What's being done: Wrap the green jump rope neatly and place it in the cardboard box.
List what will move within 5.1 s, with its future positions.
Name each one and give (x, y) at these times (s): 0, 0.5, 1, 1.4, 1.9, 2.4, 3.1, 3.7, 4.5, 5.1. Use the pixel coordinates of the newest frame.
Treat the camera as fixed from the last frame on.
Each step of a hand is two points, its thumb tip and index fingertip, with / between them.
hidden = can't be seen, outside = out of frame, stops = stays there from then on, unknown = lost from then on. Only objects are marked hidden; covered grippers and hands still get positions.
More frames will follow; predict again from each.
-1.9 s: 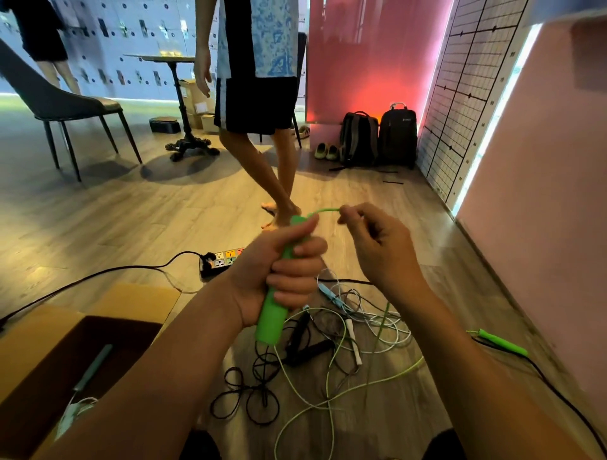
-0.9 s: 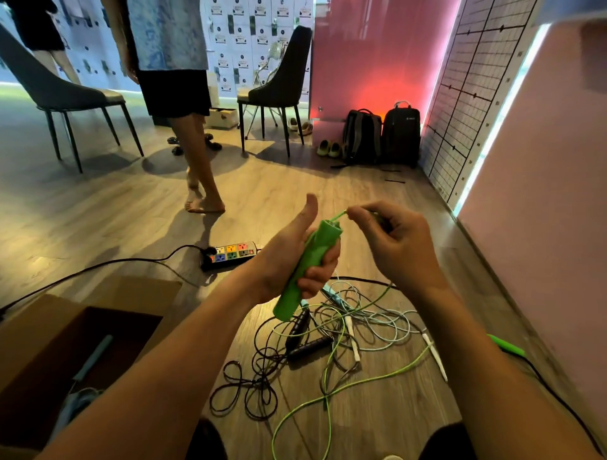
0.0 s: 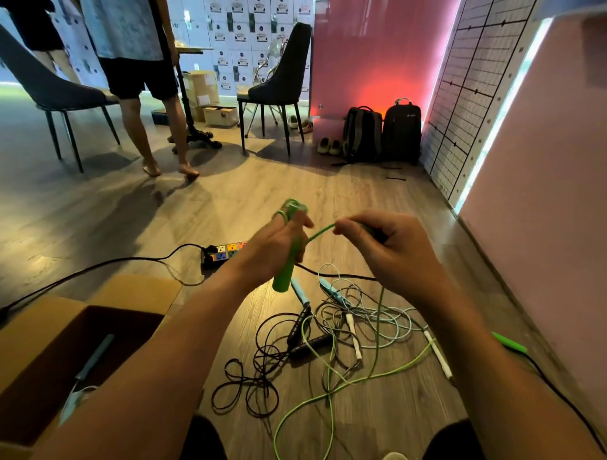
green jump rope: (290, 247) (299, 241) (259, 213) (322, 261) (261, 205) (324, 265) (259, 209) (319, 256) (289, 232) (300, 254)
left hand: (300, 207)/(312, 232) (288, 195)/(304, 209) (238, 181)/(263, 182) (329, 212)/(348, 250) (240, 180)/(253, 177) (339, 219)/(355, 263) (252, 180)/(270, 187) (325, 199)/(340, 237) (290, 196)/(307, 223) (306, 192)/(312, 227)
right hand: (343, 226)/(335, 225) (330, 217)/(325, 236) (319, 236)/(316, 256) (362, 201)/(354, 216) (310, 251)/(315, 279) (357, 203)/(353, 212) (318, 245)/(312, 258) (354, 207)/(350, 220) (336, 225)/(325, 235) (333, 217)/(331, 244)

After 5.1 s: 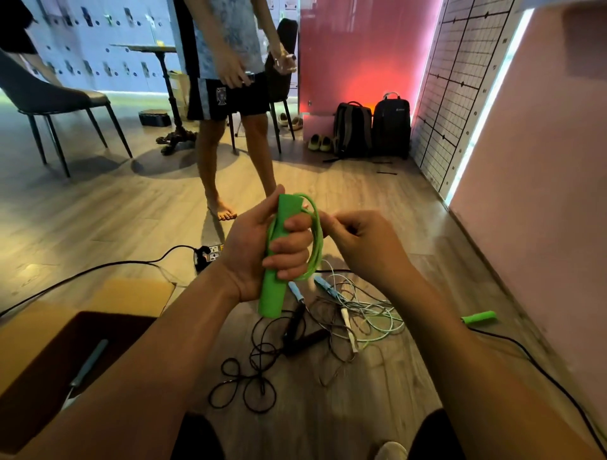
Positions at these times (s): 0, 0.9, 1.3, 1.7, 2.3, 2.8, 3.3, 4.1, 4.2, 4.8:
green jump rope: (286, 250) (304, 267) (279, 228) (248, 208) (314, 266) (274, 222) (293, 260) (239, 210) (243, 216) (300, 288)
left hand: (290, 189)/(296, 223) (321, 216)/(330, 267) (265, 176)/(286, 200) (210, 183)/(238, 184) (330, 212)/(339, 260) (243, 178)/(268, 191) (301, 210)/(312, 247) (194, 175)/(229, 185) (208, 176)/(240, 191) (344, 248)/(327, 275)
right hand: (319, 213)/(317, 239) (337, 211)/(335, 214) (320, 209)/(323, 238) (294, 250)/(301, 277) (348, 195)/(344, 213) (306, 222)/(310, 256) (322, 228)/(322, 242) (301, 257)/(312, 284) (298, 261)/(308, 283) (347, 211)/(356, 232)

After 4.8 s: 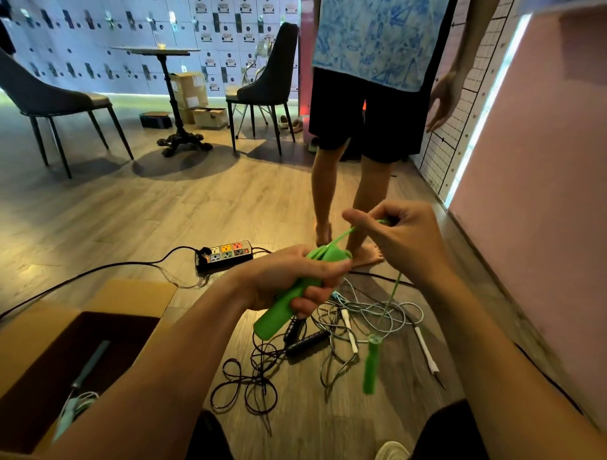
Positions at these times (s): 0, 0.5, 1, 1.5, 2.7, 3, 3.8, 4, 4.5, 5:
green jump rope: (303, 286) (251, 221) (254, 229) (303, 272) (267, 232) (268, 210) (272, 222) (270, 219) (215, 233) (107, 254)
left hand: (347, 247)/(330, 274) (209, 172)/(239, 193) (230, 181)/(252, 205) (326, 215)/(326, 260) (234, 171)/(244, 194) (250, 171)/(255, 201) (279, 207)/(280, 231) (281, 204)/(281, 228) (212, 206)/(212, 236) (95, 221)/(118, 253)
right hand: (349, 212)/(358, 232) (305, 256)/(320, 285) (317, 264)/(311, 272) (340, 210)/(338, 212) (295, 275)/(280, 246) (298, 216)/(278, 238) (303, 202)/(291, 246) (299, 198)/(289, 244) (231, 205)/(246, 239) (109, 235)/(108, 259)

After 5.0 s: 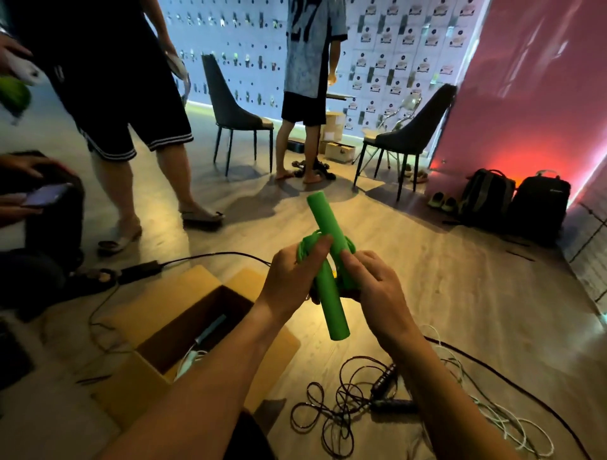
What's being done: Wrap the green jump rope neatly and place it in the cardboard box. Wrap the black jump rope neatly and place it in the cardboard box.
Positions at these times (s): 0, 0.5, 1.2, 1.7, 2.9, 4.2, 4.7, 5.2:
green jump rope: (328, 263) (266, 257) (241, 343) (242, 347) (239, 361) (271, 358) hidden hidden
black jump rope: (353, 400) (353, 400) (353, 400) (353, 400) (353, 400) (361, 411) (444, 350) (473, 355)
left hand: (334, 237)/(325, 263) (272, 240)/(263, 253) (243, 329)/(238, 337) (242, 334)/(237, 343) (240, 359)/(230, 372) (371, 394)/(365, 396) (457, 274)/(453, 288) (499, 277)/(499, 293)
right hand: (340, 250)/(327, 267) (271, 253)/(285, 229) (241, 339)/(246, 333) (243, 345)/(244, 344) (244, 356)/(254, 345) (380, 406)/(377, 391) (460, 279)/(463, 299) (500, 288)/(495, 305)

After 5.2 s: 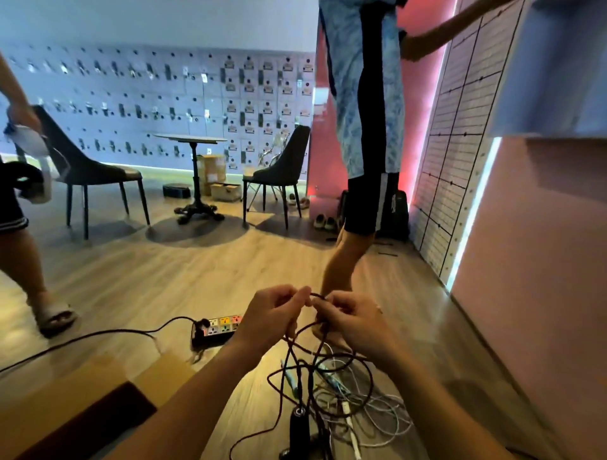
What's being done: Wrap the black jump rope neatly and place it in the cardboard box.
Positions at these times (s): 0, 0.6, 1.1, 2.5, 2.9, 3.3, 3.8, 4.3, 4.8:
black jump rope: (311, 375) (314, 373) (314, 371) (335, 370) (311, 356) (333, 342) (315, 346) (335, 348) (311, 356)
left hand: (312, 296)/(314, 311) (316, 286)/(324, 303) (328, 291)/(301, 318) (291, 265)/(285, 270) (282, 262)/(283, 253) (336, 335)/(345, 334) (304, 268)/(320, 282) (325, 318)/(331, 339) (309, 270)/(324, 282)
right hand: (315, 305)/(317, 321) (339, 319)/(341, 329) (388, 281)/(379, 290) (384, 282)/(388, 290) (293, 349)/(290, 353) (344, 265)/(330, 267) (306, 352)/(300, 356) (374, 265)/(364, 268) (299, 355)/(297, 350)

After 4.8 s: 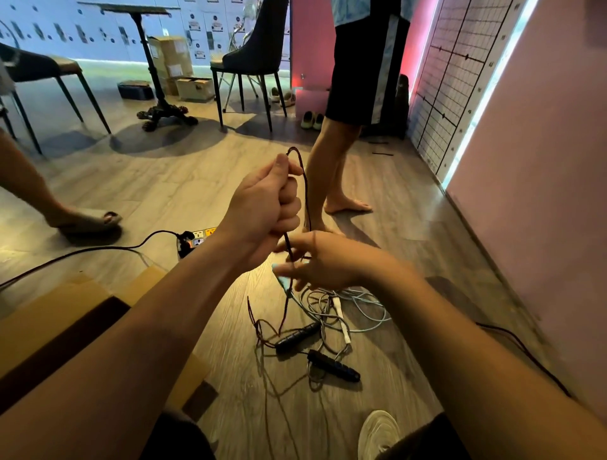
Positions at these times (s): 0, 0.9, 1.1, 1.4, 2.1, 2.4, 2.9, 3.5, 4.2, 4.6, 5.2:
black jump rope: (289, 266) (280, 285) (278, 286) (280, 303) (272, 274) (252, 283) (258, 264) (221, 175) (287, 246) (235, 181) (258, 234)
left hand: (282, 156)/(302, 173) (239, 136)/(260, 153) (219, 130)/(257, 136) (308, 209)/(318, 257) (317, 226)/(309, 252) (310, 233)/(294, 235) (312, 210)/(301, 235) (202, 138)/(222, 150) (294, 193)/(312, 245) (195, 141)/(240, 158) (266, 196)/(279, 226)
right hand: (276, 264)/(276, 258) (282, 281)/(272, 275) (281, 260)/(276, 269) (341, 151)/(329, 154) (423, 141)/(403, 146) (410, 145)/(399, 181) (321, 179)/(315, 183) (287, 225)/(289, 253) (323, 177)/(323, 185) (305, 208)/(303, 227) (312, 177)/(301, 187)

